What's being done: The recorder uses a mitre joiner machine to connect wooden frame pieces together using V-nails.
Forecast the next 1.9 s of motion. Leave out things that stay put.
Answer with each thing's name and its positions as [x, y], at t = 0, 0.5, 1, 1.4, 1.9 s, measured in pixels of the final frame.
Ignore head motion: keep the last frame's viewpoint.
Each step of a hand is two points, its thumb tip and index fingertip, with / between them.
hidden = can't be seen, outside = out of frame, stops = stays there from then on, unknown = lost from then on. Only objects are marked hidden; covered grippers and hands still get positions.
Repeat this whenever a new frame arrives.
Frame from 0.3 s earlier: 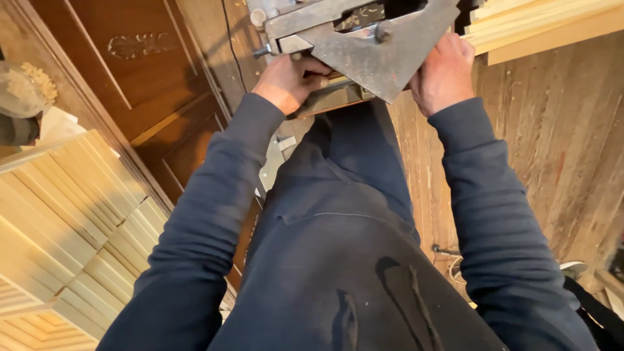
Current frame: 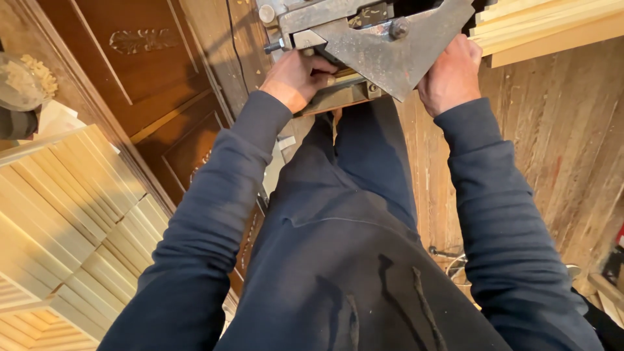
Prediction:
right hand: [421, 66]/[416, 47] [420, 65]/[415, 48] [414, 67]/[417, 43] [416, 77]/[418, 48] [412, 80]/[409, 57]

